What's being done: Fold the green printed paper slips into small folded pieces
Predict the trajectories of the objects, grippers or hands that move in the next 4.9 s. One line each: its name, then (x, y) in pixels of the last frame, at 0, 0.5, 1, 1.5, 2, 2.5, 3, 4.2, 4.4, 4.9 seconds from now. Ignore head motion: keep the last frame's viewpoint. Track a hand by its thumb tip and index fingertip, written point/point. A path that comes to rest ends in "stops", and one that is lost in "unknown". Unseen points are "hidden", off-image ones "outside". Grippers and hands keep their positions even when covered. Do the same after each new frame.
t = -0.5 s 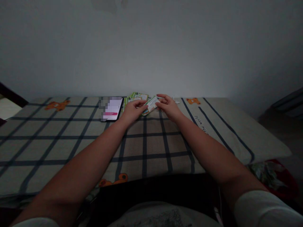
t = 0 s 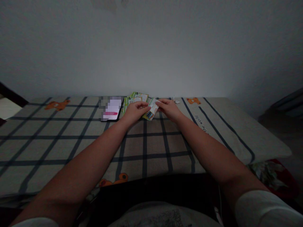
green and white printed paper slip: (152, 109) (152, 109) (151, 107) (152, 107) (152, 108) (151, 106) (151, 104) (149, 102) stops
left hand: (151, 108)/(150, 106) (153, 107)/(150, 107) (151, 106)/(148, 106) (151, 106)/(148, 106) (152, 108)/(149, 108) (151, 104)/(148, 105) (150, 106)/(148, 107) (147, 104)/(145, 105) (147, 103)/(145, 105) (145, 102)/(144, 102)
right hand: (154, 102)/(154, 103) (155, 102)/(155, 104) (154, 104)/(154, 106) (156, 100)/(156, 103) (158, 98)/(158, 104) (152, 106)/(153, 108) (153, 103)/(152, 106) (151, 107)/(153, 108) stops

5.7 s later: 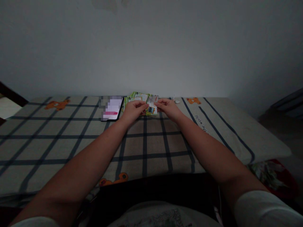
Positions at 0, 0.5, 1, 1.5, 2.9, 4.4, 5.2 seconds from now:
green and white printed paper slip: (152, 105) (152, 105) (150, 101) (149, 105) (150, 108) (149, 111) (151, 108)
right hand: (153, 103)/(155, 105) (153, 104)/(154, 104) (154, 104)/(153, 103) (153, 105)/(153, 100) (152, 105)/(152, 107) (150, 110)/(152, 112) (153, 104)/(153, 102)

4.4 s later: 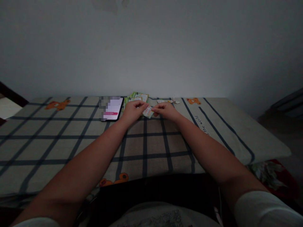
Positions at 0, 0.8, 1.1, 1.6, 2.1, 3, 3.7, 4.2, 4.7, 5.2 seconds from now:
green and white printed paper slip: (149, 112) (151, 108) (152, 107) (153, 108) (149, 108) (152, 116) (147, 106) (148, 108) (150, 109) (151, 105)
left hand: (149, 105)/(148, 107) (148, 103)/(147, 105) (149, 104)/(149, 102) (149, 106)/(149, 104) (145, 104)/(146, 104) (151, 111)/(153, 109) (144, 105)/(146, 100) (148, 104)/(146, 103) (148, 106)/(146, 104) (154, 110)/(150, 106)
right hand: (151, 110)/(152, 112) (153, 104)/(153, 102) (155, 104)/(153, 101) (156, 102)/(153, 101) (154, 105)/(152, 103) (153, 105)/(152, 106) (155, 102)/(152, 102) (154, 105)/(151, 103) (152, 107)/(152, 111) (151, 107)/(152, 110)

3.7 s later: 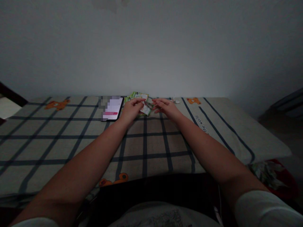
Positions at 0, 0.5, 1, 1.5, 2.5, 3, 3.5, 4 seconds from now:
green and white printed paper slip: (147, 106) (148, 108) (150, 109) (151, 104) (151, 101) (152, 97) stops
left hand: (144, 104)/(146, 100) (147, 104)/(146, 103) (148, 106)/(146, 104) (154, 110)/(149, 106) (140, 102)/(145, 98) (148, 102)/(146, 104) (146, 102)/(137, 95) (148, 103)/(138, 92)
right hand: (155, 102)/(152, 102) (154, 104)/(151, 103) (151, 107)/(152, 110) (151, 107)/(151, 110) (160, 102)/(156, 100) (157, 99)/(157, 101) (156, 101)/(158, 102) (155, 101)/(161, 91)

